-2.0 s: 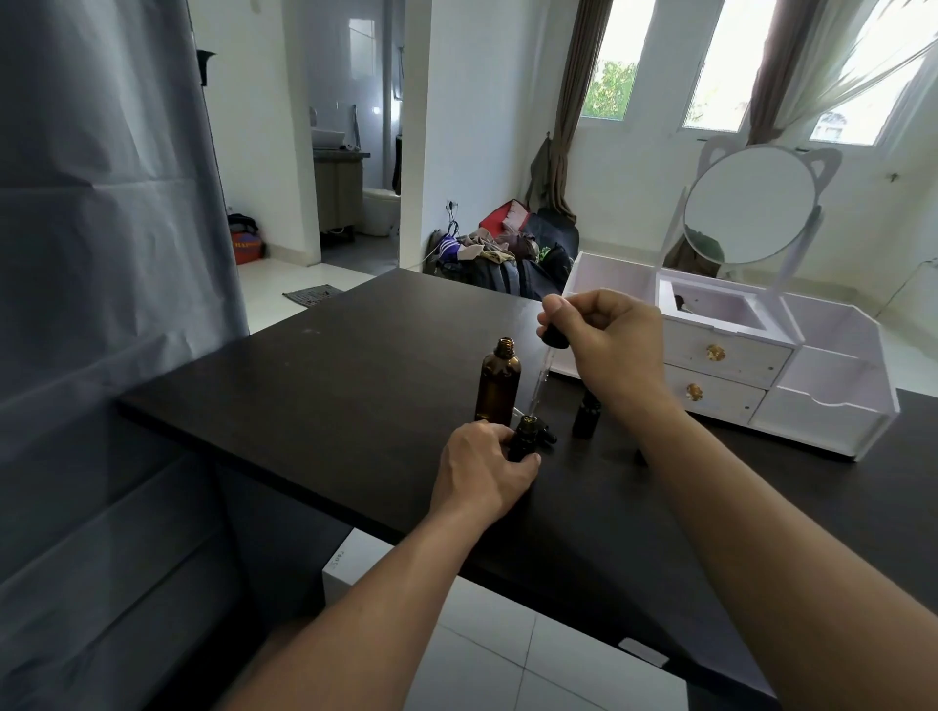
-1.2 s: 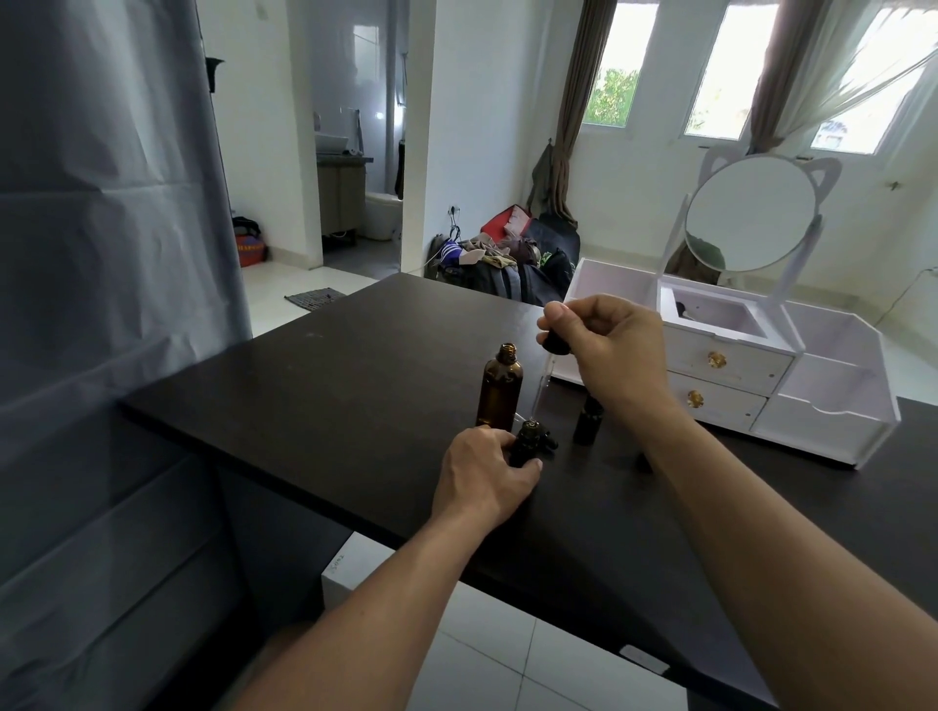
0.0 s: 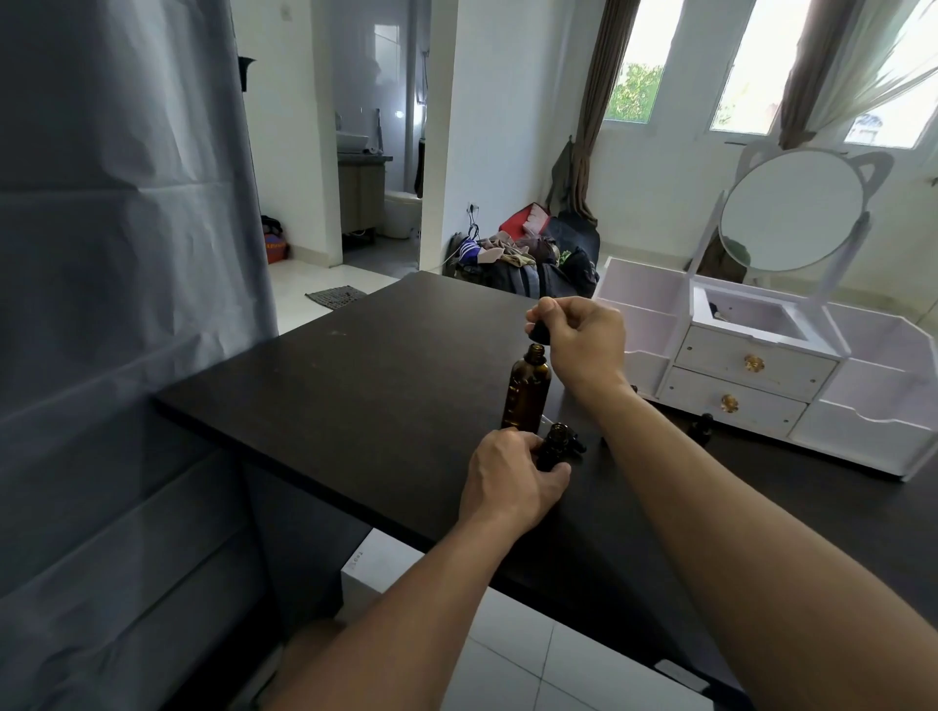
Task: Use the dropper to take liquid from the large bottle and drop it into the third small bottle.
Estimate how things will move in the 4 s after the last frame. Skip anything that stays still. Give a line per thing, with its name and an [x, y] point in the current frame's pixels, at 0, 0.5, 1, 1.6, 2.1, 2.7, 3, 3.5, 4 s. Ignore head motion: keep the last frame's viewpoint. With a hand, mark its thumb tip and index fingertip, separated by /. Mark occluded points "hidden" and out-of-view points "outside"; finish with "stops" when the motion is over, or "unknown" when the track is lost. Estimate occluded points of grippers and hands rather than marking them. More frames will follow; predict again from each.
large black dropper cap with glass pipette: [541, 331] [537, 336] [540, 337] [600, 280] [598, 342] [585, 352] [588, 353] [608, 284] [566, 280]
left hand: [566, 453]/[540, 429] [567, 455]/[536, 425] [567, 456]/[537, 426] [569, 454]/[548, 438] [568, 455]/[540, 431] [567, 454]/[541, 431] [568, 455]/[540, 431] [567, 455]/[548, 448] [569, 453]/[546, 441]
right hand: [544, 300]/[530, 310] [538, 305]/[529, 313] [536, 303]/[536, 312] [600, 235]/[593, 248] [588, 303]/[584, 309] [576, 316]/[570, 330] [577, 316]/[571, 331] [606, 242]/[599, 253] [560, 239]/[552, 251]

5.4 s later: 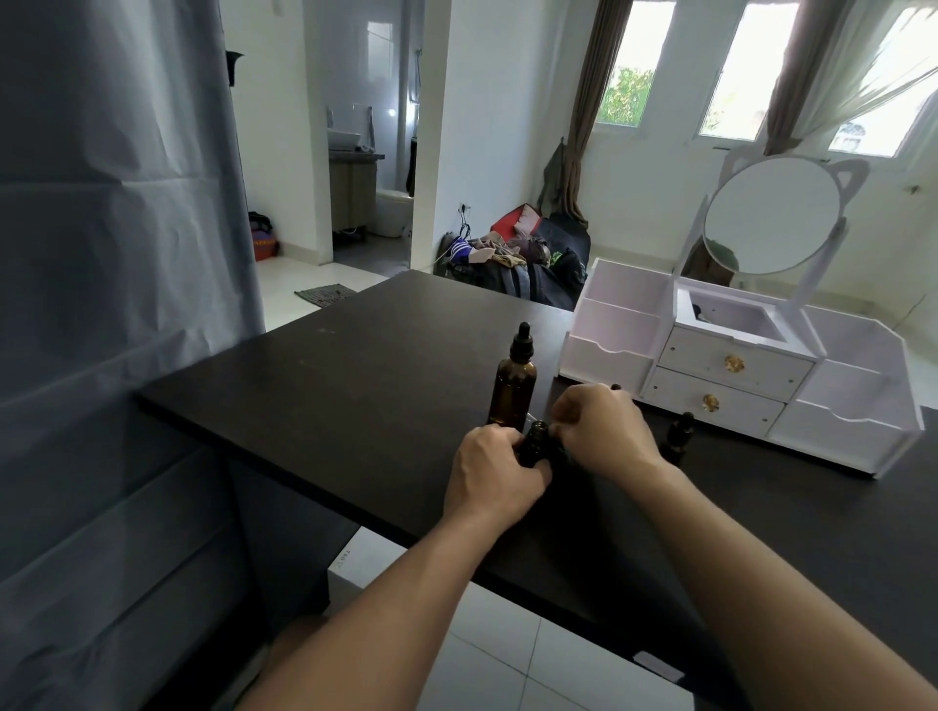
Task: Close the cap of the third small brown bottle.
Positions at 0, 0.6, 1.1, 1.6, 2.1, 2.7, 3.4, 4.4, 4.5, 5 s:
small black dropper cap with glass pipette: [555, 438] [582, 413] [598, 406] [560, 413] [547, 420] [540, 432] [544, 425] stops
left hand: [549, 455]/[533, 456] [550, 455]/[531, 452] [551, 455]/[534, 452] [550, 452]/[526, 432] [551, 453]/[533, 441] [550, 454]/[533, 442] [548, 454]/[535, 446] [551, 457]/[540, 454] stops
right hand: [553, 425]/[549, 415] [595, 418]/[589, 405] [613, 398]/[609, 393] [566, 397]/[562, 387] [564, 403]/[533, 389] [535, 413]/[535, 401] [548, 422]/[527, 377] [537, 431]/[526, 369] [543, 434]/[523, 375] [534, 432]/[544, 375]

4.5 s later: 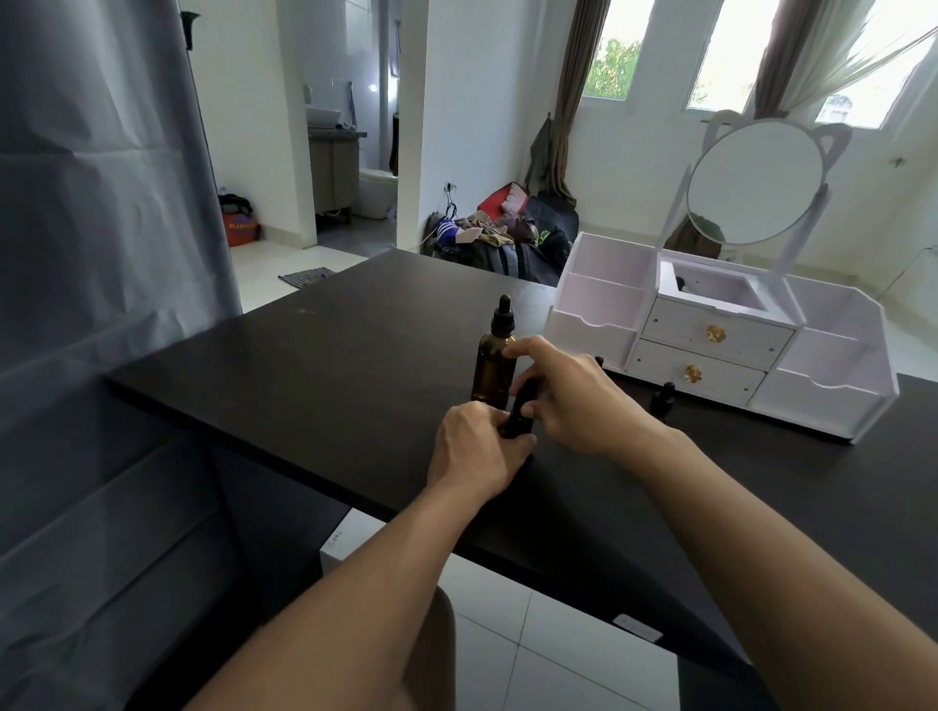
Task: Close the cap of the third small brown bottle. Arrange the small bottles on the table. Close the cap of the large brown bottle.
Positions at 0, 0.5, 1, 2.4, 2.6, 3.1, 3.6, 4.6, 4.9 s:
small dark brown bottle: [516, 425] [518, 424] [518, 426] [736, 461] [736, 451] [728, 439] [728, 439] [728, 439] hidden
small black dropper cap with glass pipette: [526, 396] [529, 396] [529, 396] [736, 434] [736, 424] [732, 415] [732, 415] [732, 415] hidden
left hand: [532, 430]/[521, 428] [534, 433]/[524, 428] [535, 433]/[526, 431] [734, 468]/[699, 455] [735, 459]/[697, 450] [729, 454]/[682, 449] [668, 463]/[642, 448] [518, 400]/[479, 367] [511, 393]/[492, 380]
right hand: [525, 406]/[504, 347] [515, 405]/[525, 346] [516, 407]/[536, 359] [756, 515]/[766, 470] [759, 515]/[770, 472] [754, 513]/[767, 471] [753, 515]/[764, 478] [528, 332]/[534, 287] [496, 324]/[492, 307]

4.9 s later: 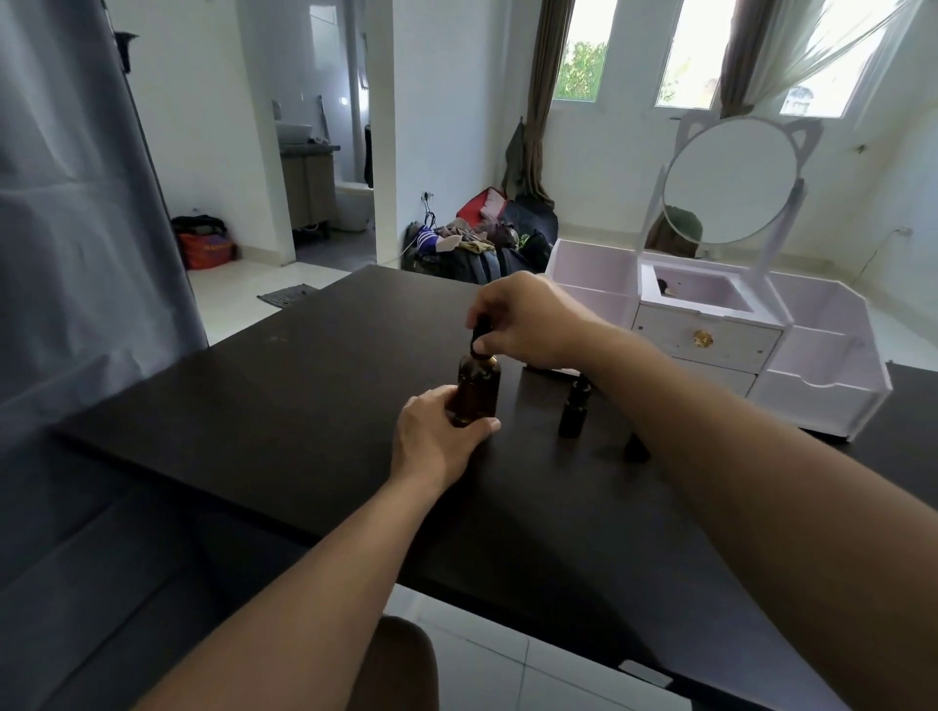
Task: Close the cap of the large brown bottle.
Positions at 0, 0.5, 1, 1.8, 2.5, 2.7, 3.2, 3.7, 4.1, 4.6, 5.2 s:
left hand: [497, 416]/[476, 402] [496, 416]/[478, 401] [496, 416]/[478, 402] [495, 415]/[477, 401] [494, 416]/[476, 400] [494, 416]/[476, 401] [495, 416]/[477, 400] [500, 427]/[475, 389] [505, 429]/[475, 401] [498, 434]/[476, 398] [501, 442]/[474, 396]
right hand: [476, 345]/[471, 327] [497, 336]/[467, 331] [481, 338]/[470, 331] [488, 339]/[466, 323] [465, 338]/[492, 328] [472, 337]/[468, 312] [469, 344]/[458, 291] [486, 355]/[437, 314] [481, 354]/[445, 304] [483, 355]/[455, 302] [490, 355]/[461, 301]

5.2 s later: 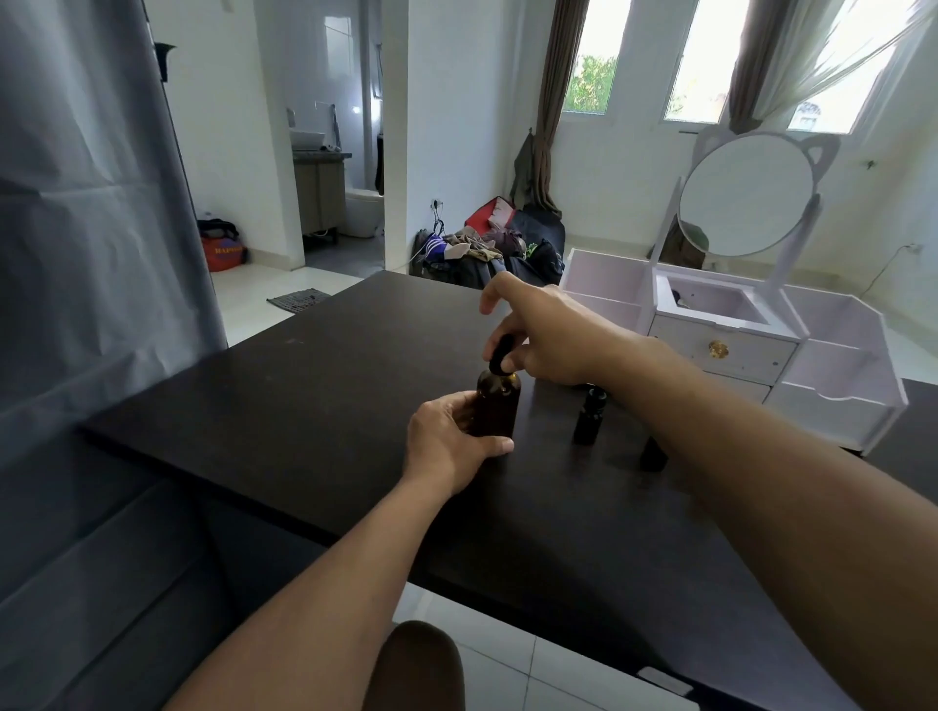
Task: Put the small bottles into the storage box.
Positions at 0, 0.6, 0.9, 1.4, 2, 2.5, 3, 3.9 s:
large amber glass bottle: [495, 405] [503, 401] [521, 391] [545, 381] [588, 364] [598, 362] stops
large black dropper cap with glass pipette: [503, 356] [510, 353] [527, 346] [552, 336] [598, 326] [606, 323] stops
small dark brown bottle: hidden [723, 473] [723, 473] [723, 473] [723, 473] [723, 473] [723, 473] [788, 361]
small black dropper cap with glass pipette: hidden [740, 441] [740, 441] [740, 441] [740, 441] [740, 441] [740, 441] [819, 333]
left hand: [517, 448]/[489, 402] [523, 434]/[493, 410] [538, 422]/[506, 401] [557, 409]/[530, 389] [586, 393]/[565, 381] [599, 391]/[569, 382] [555, 400]/[553, 391] [559, 404]/[554, 388]
right hand: [508, 362]/[481, 309] [573, 496]/[554, 454] [586, 524]/[567, 468] [606, 516]/[597, 461] [604, 517]/[592, 464] [607, 520]/[592, 470] [742, 454]/[776, 440] [784, 341]/[797, 335]

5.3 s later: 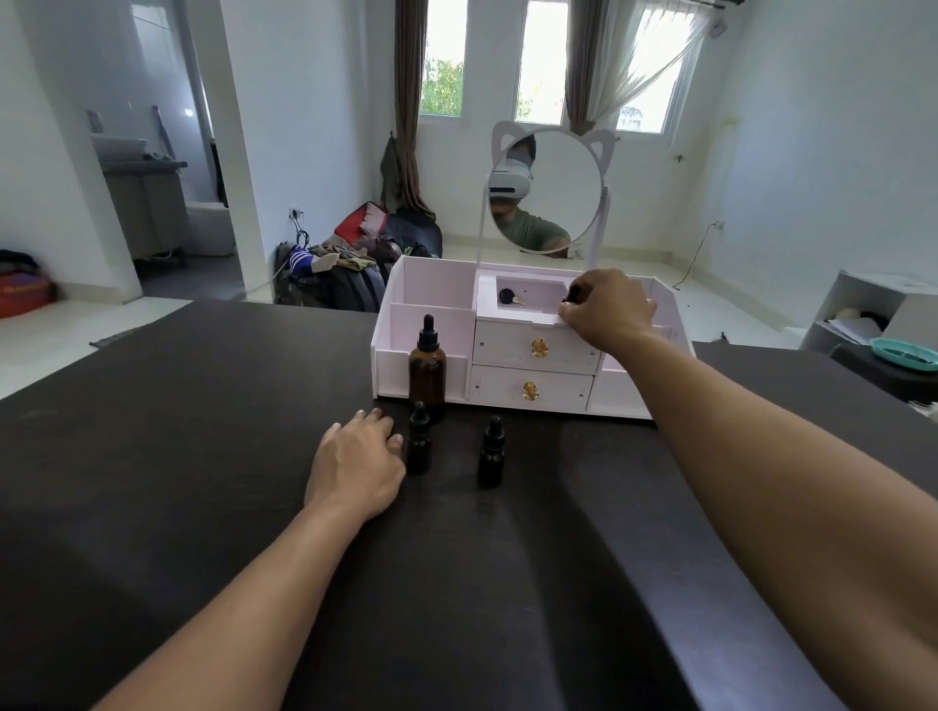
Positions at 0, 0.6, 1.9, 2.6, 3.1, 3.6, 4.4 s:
small dark brown bottle with dropper cap: [491, 452] [491, 452] [539, 298] stops
right hand: [565, 303]/[566, 299] [543, 379]/[538, 346] [544, 298]/[532, 290] [563, 305]/[535, 256] [562, 306]/[540, 264] [550, 300]/[530, 257] [442, 409]/[416, 369]

